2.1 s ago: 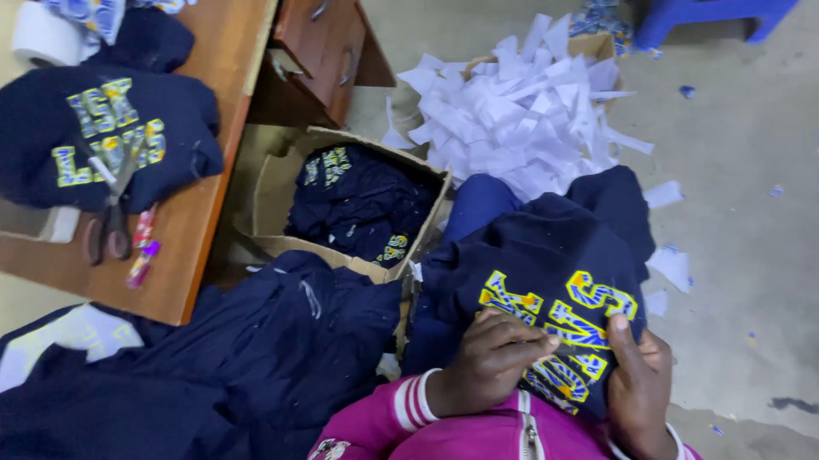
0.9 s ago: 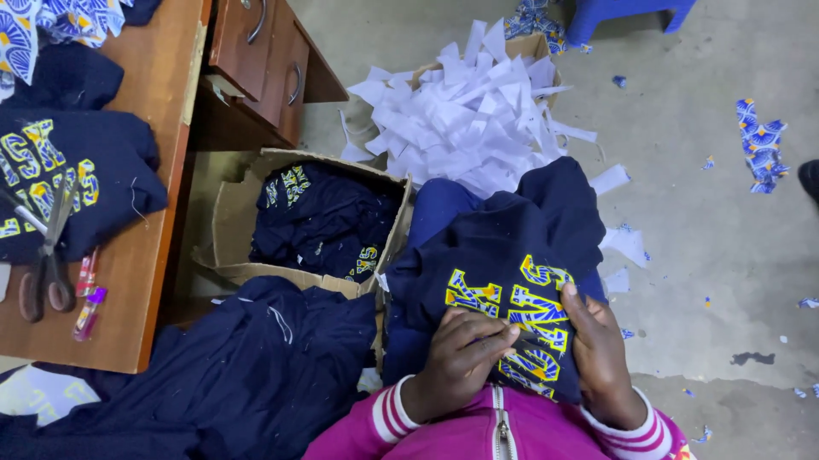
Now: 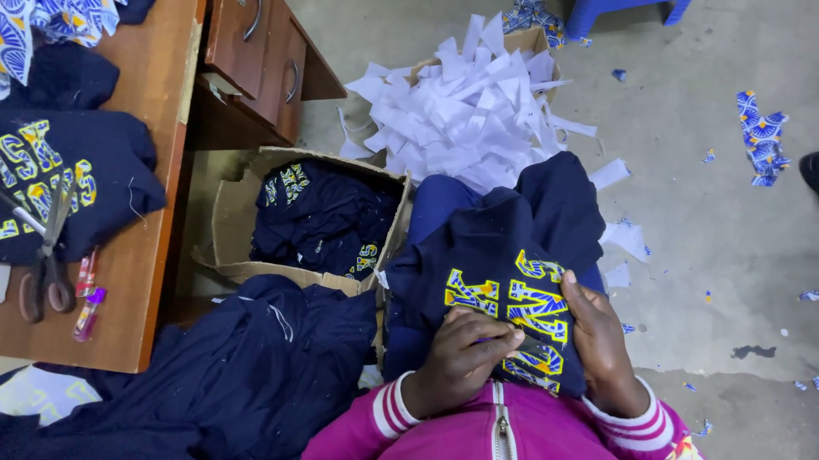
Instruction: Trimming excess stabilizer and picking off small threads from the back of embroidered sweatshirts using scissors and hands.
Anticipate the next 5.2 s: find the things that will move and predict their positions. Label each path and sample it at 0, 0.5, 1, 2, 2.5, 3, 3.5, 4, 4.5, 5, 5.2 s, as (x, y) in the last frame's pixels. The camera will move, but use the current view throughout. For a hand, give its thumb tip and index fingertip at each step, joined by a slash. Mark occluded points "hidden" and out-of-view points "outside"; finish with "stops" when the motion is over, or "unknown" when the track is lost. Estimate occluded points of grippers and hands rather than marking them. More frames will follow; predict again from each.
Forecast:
small thread snips with purple handle: (527, 344) (531, 338) (530, 339) (530, 338) (532, 342) (524, 329) (525, 331) (517, 321) (525, 328) (533, 336) (534, 339)
right hand: (569, 272)/(530, 293) (564, 271)/(524, 292) (565, 272)/(528, 293) (581, 272)/(536, 295) (580, 276)/(536, 297) (579, 290)/(546, 311) (574, 293)/(547, 317) (586, 304)/(544, 325) (580, 306)/(553, 334) (583, 304)/(559, 342) (583, 303)/(560, 343)

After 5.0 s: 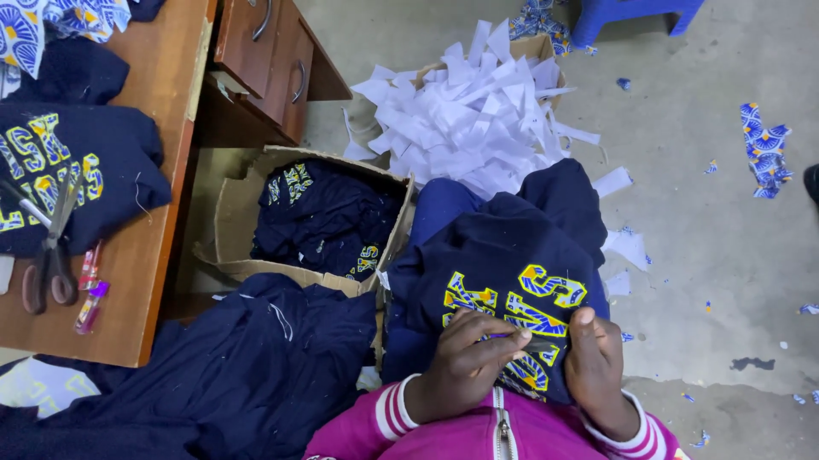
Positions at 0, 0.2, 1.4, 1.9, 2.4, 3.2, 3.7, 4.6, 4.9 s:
small thread snips with purple handle: (534, 342) (535, 345) (534, 339) (533, 337) (485, 300) (533, 336) (533, 330) (530, 331) (524, 327)
left hand: (520, 353)/(529, 339) (521, 353)/(531, 341) (528, 353)/(524, 329) (526, 352)/(525, 330) (478, 314)/(478, 290) (531, 353)/(528, 322) (530, 348)/(526, 321) (522, 342)/(523, 323) (506, 337)/(520, 320)
right hand: (585, 312)/(560, 350) (584, 312)/(561, 350) (581, 314)/(567, 342) (581, 313)/(565, 340) (567, 305)/(583, 336) (600, 312)/(585, 339) (591, 315)/(579, 336) (588, 318)/(574, 341) (576, 324)/(545, 319)

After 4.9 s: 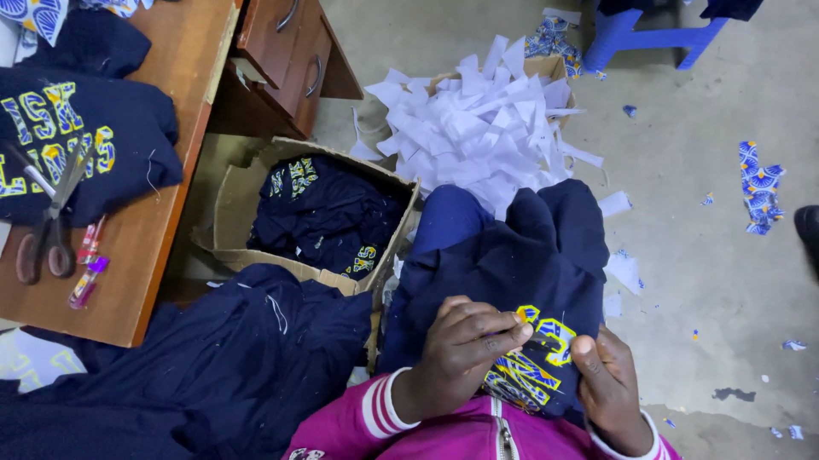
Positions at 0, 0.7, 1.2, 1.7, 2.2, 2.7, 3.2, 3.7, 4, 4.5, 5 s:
small thread snips with purple handle: (534, 339) (532, 327) (533, 336) (531, 339) (533, 343) (536, 346) (536, 359) (536, 353) (539, 353) (551, 360) (550, 355)
left hand: (514, 347)/(530, 331) (513, 336)/(531, 319) (509, 344)/(531, 332) (505, 349)/(534, 336) (502, 349)/(531, 338) (505, 351)/(535, 341) (523, 367)/(535, 345) (523, 362)/(532, 347) (527, 368)/(535, 346) (538, 372)/(544, 354) (538, 371)/(547, 347)
right hand: (582, 340)/(551, 332) (581, 323)/(579, 317) (577, 340)/(570, 334) (572, 343)/(567, 335) (573, 345)/(574, 348) (579, 346)/(586, 355) (583, 324)/(587, 340) (579, 332)/(593, 347) (584, 333)/(592, 344) (587, 331)/(595, 342) (590, 313)/(563, 316)

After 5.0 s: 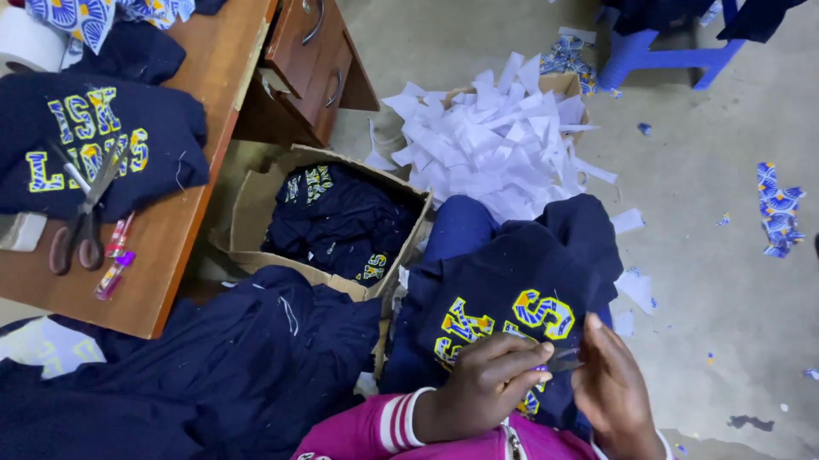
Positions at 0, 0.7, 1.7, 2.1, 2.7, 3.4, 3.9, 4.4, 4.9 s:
navy sweatshirt with yellow lettering: (520, 307) (530, 301) (533, 301) (535, 299) (526, 307) (545, 309) (544, 295) (566, 303) (564, 299)
small thread snips with purple handle: (555, 362) (547, 338) (564, 341) (556, 332) (526, 332) (519, 348) (529, 451) (540, 332) (554, 348)
left hand: (543, 377)/(552, 353) (534, 348)/(543, 328) (530, 346)/(563, 333) (529, 333)/(554, 331) (514, 345)/(524, 319) (519, 362)/(517, 332) outside (543, 357)/(545, 299) (543, 361)/(554, 328)
right hand: (596, 322)/(569, 325) (603, 334)/(585, 353) (596, 339)/(582, 361) (595, 342)/(586, 366) (605, 331)/(584, 334) (602, 346)/(591, 332) (602, 339)/(575, 324) (596, 352)/(597, 329) (612, 360)/(601, 333)

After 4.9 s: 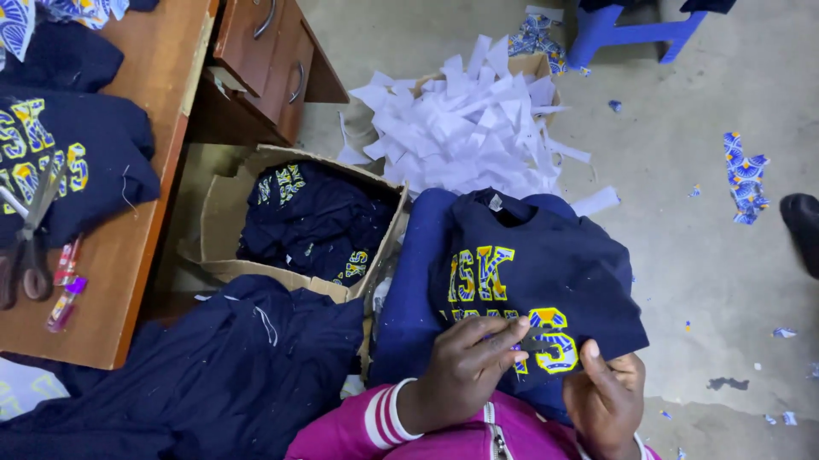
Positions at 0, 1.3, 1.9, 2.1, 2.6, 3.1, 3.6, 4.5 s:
small thread snips with purple handle: (530, 341) (524, 338) (515, 337) (515, 340) (506, 336) (503, 324) (482, 321) (517, 331)
left hand: (521, 355)/(529, 321) (514, 351)/(520, 324) (511, 353)/(513, 320) (506, 353)/(509, 321) (506, 351)/(503, 319) (498, 336)/(501, 314) (485, 334)/(487, 305) (505, 340)/(516, 321)
right hand: (589, 348)/(578, 321) (579, 357)/(575, 367) (583, 360)/(573, 326) (585, 354)/(571, 327) (592, 354)/(577, 338) (595, 359)/(581, 348) (573, 343)/(558, 323) (589, 338)/(585, 312)

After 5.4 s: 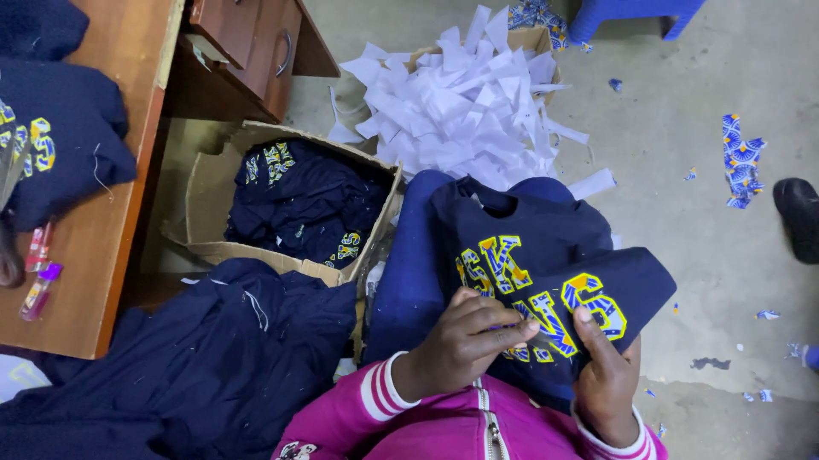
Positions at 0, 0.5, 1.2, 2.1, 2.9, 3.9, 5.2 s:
navy sweatshirt with yellow lettering: (545, 286) (545, 280) (522, 264) (520, 319) (517, 315) (514, 311) (527, 315)
small thread snips with purple handle: (534, 340) (540, 346) (514, 283) (498, 331) (497, 327) (492, 304) (498, 327)
left hand: (518, 345)/(536, 329) (522, 355)/(538, 332) (507, 300)/(516, 277) (483, 343)/(495, 321) (492, 339)/(495, 316) (492, 325)/(495, 296) (493, 339)/(495, 318)
right hand: (586, 316)/(581, 296) (617, 312)/(594, 291) (533, 315)/(541, 289) (594, 333)/(585, 321) (599, 335)/(594, 327) (534, 353)/(527, 324) (579, 362)/(577, 343)

